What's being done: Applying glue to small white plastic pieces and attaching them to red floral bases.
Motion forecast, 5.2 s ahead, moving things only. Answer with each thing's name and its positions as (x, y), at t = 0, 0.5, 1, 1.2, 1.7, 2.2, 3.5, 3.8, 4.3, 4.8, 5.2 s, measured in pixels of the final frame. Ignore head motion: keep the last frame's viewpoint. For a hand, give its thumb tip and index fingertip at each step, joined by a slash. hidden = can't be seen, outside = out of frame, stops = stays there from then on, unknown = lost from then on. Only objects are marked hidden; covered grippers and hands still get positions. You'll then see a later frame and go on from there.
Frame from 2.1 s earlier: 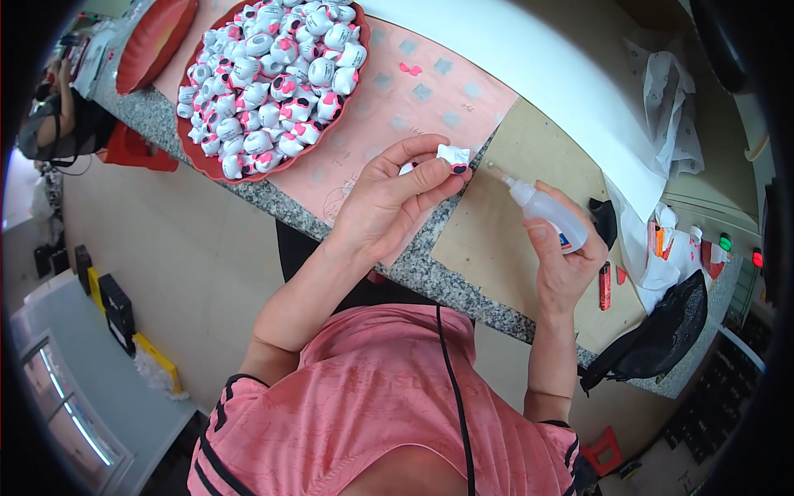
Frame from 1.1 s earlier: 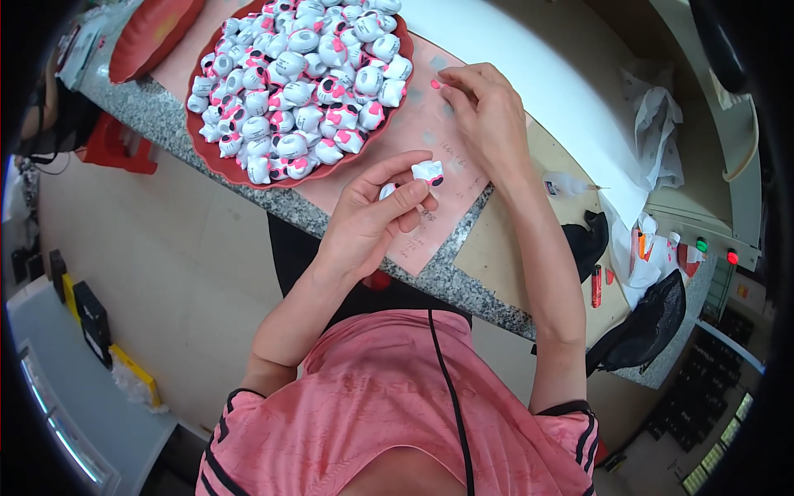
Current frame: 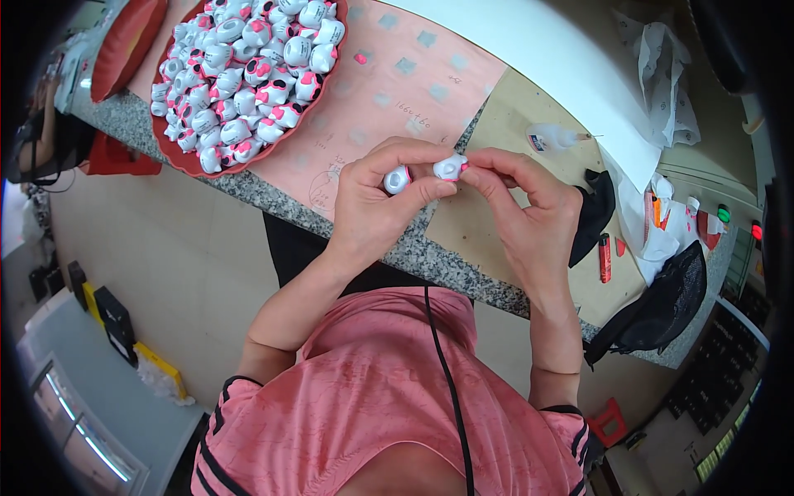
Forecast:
clear plastic glue bottle: (552, 138) (552, 138) (552, 138) (552, 138) (561, 144) (540, 176) (524, 192) (527, 186) (529, 188) (549, 176) (563, 167)
white cat-head figurine: (449, 167) (453, 167) (439, 168) (298, 21) hidden hidden hidden hidden hidden hidden hidden
white cat-head figurine: (397, 180) (400, 178) (376, 182) (384, 174) (403, 154) (410, 146) (424, 143) stops
small pink bow: (464, 166) (465, 170) (448, 172) hidden hidden hidden hidden hidden hidden hidden hidden
left hand: (451, 187)/(450, 154) (452, 185)/(455, 152) (430, 178)/(433, 144) (323, 70)/(307, 30) (390, 138)/(422, 126) (388, 129)/(423, 117) (428, 160)/(420, 127) unknown
right hand: (480, 175)/(478, 160) (476, 167)/(478, 159) (470, 173)/(472, 159) (532, 174)/(539, 156) (545, 152)/(561, 131) (532, 187)/(539, 144) (506, 196)/(513, 169) stops

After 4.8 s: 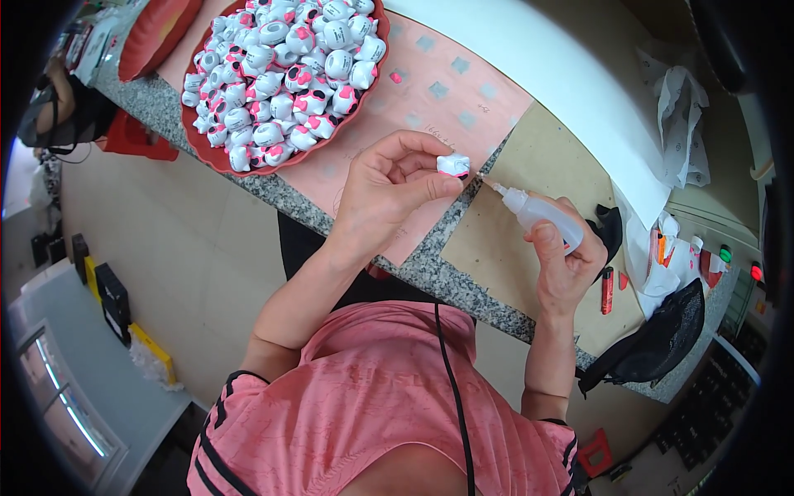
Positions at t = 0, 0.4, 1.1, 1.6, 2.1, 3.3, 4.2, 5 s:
clear plastic glue bottle: (564, 210) (578, 203) (569, 171) stops
white cat-head figurine: (453, 165) (451, 167) (403, 170) (424, 169) (464, 201) (422, 153) hidden hidden
small pink bow: (396, 77) (396, 77) (396, 77) (461, 163) (473, 206) (436, 154) hidden hidden
left hand: (456, 183)/(449, 151) (452, 184)/(454, 149) (405, 187)/(408, 152) (425, 192)/(427, 154) (457, 212)/(467, 185) (411, 166)/(418, 137) outside outside

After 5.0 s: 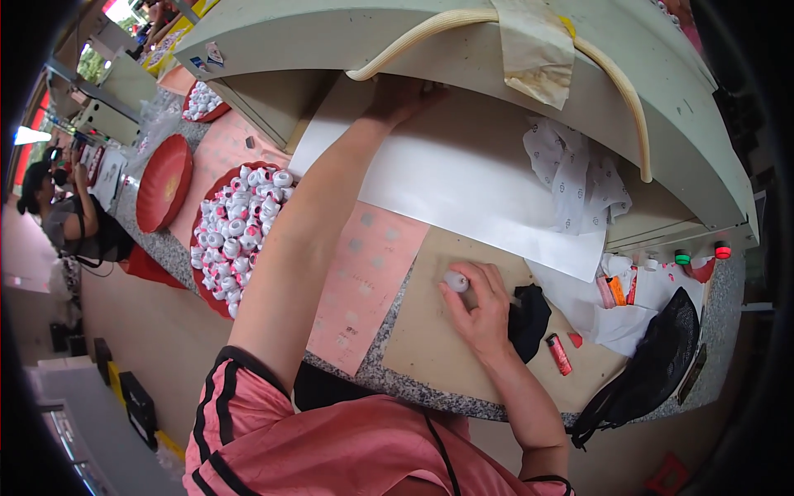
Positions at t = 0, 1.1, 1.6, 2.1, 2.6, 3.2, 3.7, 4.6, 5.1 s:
clear plastic glue bottle: (455, 281) (456, 280) (464, 277) (465, 272) (456, 280) (457, 277) (456, 278) (408, 253) (423, 259)
handful of white cat-head figurines: (429, 87) (390, 104) (375, 147) (356, 209) (359, 234) stops
left hand: (449, 95)/(437, 76) (436, 82)/(422, 73) (416, 126)/(411, 113) (391, 223)/(376, 204) (438, 96)/(436, 76) (296, 139)/(299, 136) (358, 214)/(367, 189) (268, 37)/(273, 36) (288, 24)/(295, 25)
right hand: (451, 286)/(461, 268) (460, 285)/(469, 268) (464, 279)/(472, 263) (468, 268)/(473, 255) (454, 278)/(460, 265) (455, 276)/(460, 263) (454, 276)/(461, 263) (419, 262)/(431, 244) (432, 257)/(449, 242)

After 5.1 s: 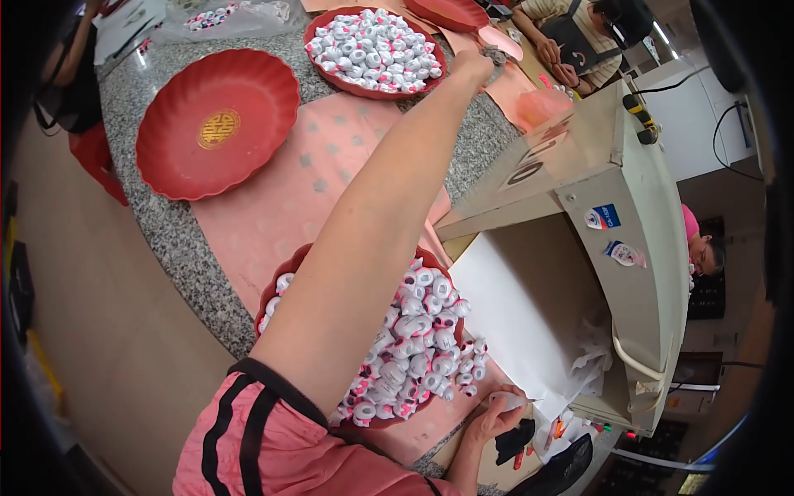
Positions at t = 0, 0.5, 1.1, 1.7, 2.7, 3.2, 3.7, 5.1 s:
left hand: (488, 64)/(487, 68) (507, 93)/(501, 96) (498, 113)/(492, 117) (504, 115)/(498, 118) (496, 101)/(495, 106) (476, 112)/(474, 112) (484, 96)/(479, 105) (444, 61)/(435, 92)

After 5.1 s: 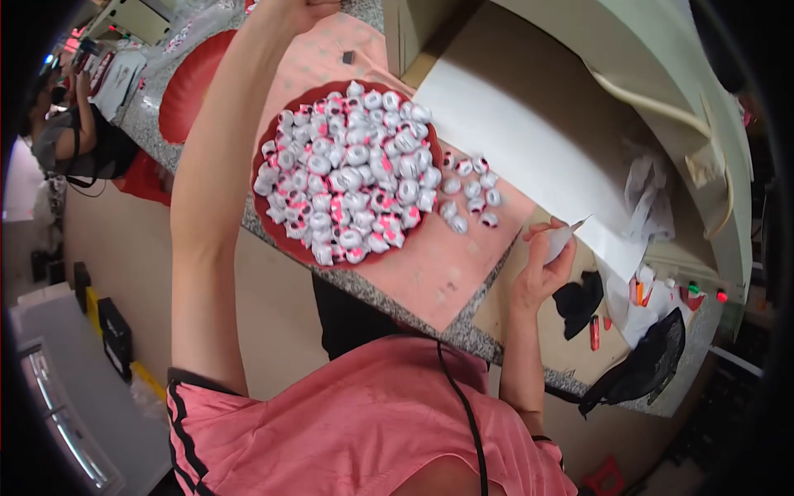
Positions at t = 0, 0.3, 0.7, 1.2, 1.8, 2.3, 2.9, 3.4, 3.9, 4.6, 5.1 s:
clear plastic glue bottle: (555, 242) (574, 294) (545, 283) (556, 279) (543, 316) (535, 320) (536, 318) (541, 315) (561, 285) (555, 292) (555, 292)
white cat-head figurine: (489, 219) (489, 219) (489, 219) (482, 241) (472, 270) (475, 273) (478, 272) (479, 272) (454, 300) (432, 299) (421, 288)
small pink bow: hidden hidden hidden hidden hidden hidden hidden hidden (467, 272) (467, 272) (463, 291)
left hand: outside (472, 254)/(447, 268) (451, 258)/(456, 234) (483, 228)/(506, 210) (472, 282)/(478, 254) (473, 284)/(481, 257) (475, 282)/(484, 255) (477, 282)/(483, 254) (451, 308)/(457, 283) (428, 308)/(436, 286) (417, 296)/(421, 275)
right hand: (543, 235)/(554, 220) (559, 279)/(567, 261) (531, 272)/(534, 254) (542, 270)/(547, 251) (532, 309)/(546, 282) (520, 313)/(530, 291) (521, 309)/(531, 289) (527, 306)/(535, 287) (549, 286)/(564, 265) (529, 318)/(545, 313) (468, 258)/(475, 244)

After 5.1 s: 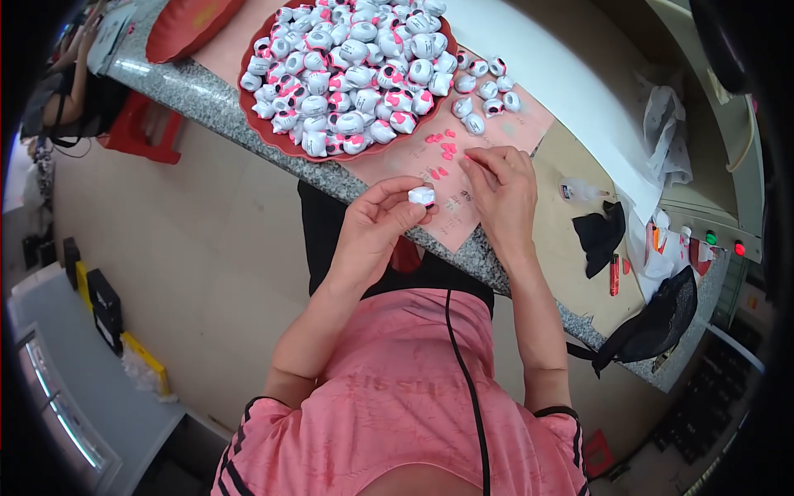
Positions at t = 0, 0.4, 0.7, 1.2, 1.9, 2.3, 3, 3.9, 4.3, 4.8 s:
clear plastic glue bottle: (578, 191) (578, 191) (578, 191) (578, 191) (578, 191) (578, 191) (586, 196) (567, 251) (555, 250) hidden
white cat-head figurine: (422, 196) (452, 201) (470, 212) (471, 209) (471, 218) (396, 147) hidden hidden hidden hidden
white cat-head figurine: (474, 124) (474, 124) (474, 124) (474, 124) (474, 124) (474, 124) hidden (482, 200) stops
small pink bow: (476, 192) (473, 209) (479, 220) (481, 215) (481, 222) (407, 150) hidden hidden hidden hidden
left hand: (418, 206)/(421, 182) (451, 214)/(450, 183) (468, 227)/(470, 197) (472, 225)/(475, 196) (469, 229)/(478, 208) (400, 165)/(398, 141) (487, 140)/(491, 111) (473, 208)/(481, 182) (475, 213)/(476, 180) (473, 211)/(474, 177)
right hand: (475, 166)/(481, 149) (482, 207)/(487, 191) (488, 218)/(494, 201) (488, 219)/(491, 209) (483, 221)/(491, 213) (501, 216)/(504, 200) (574, 197)/(589, 180) (547, 259)/(553, 225) (533, 252)/(540, 226) unknown

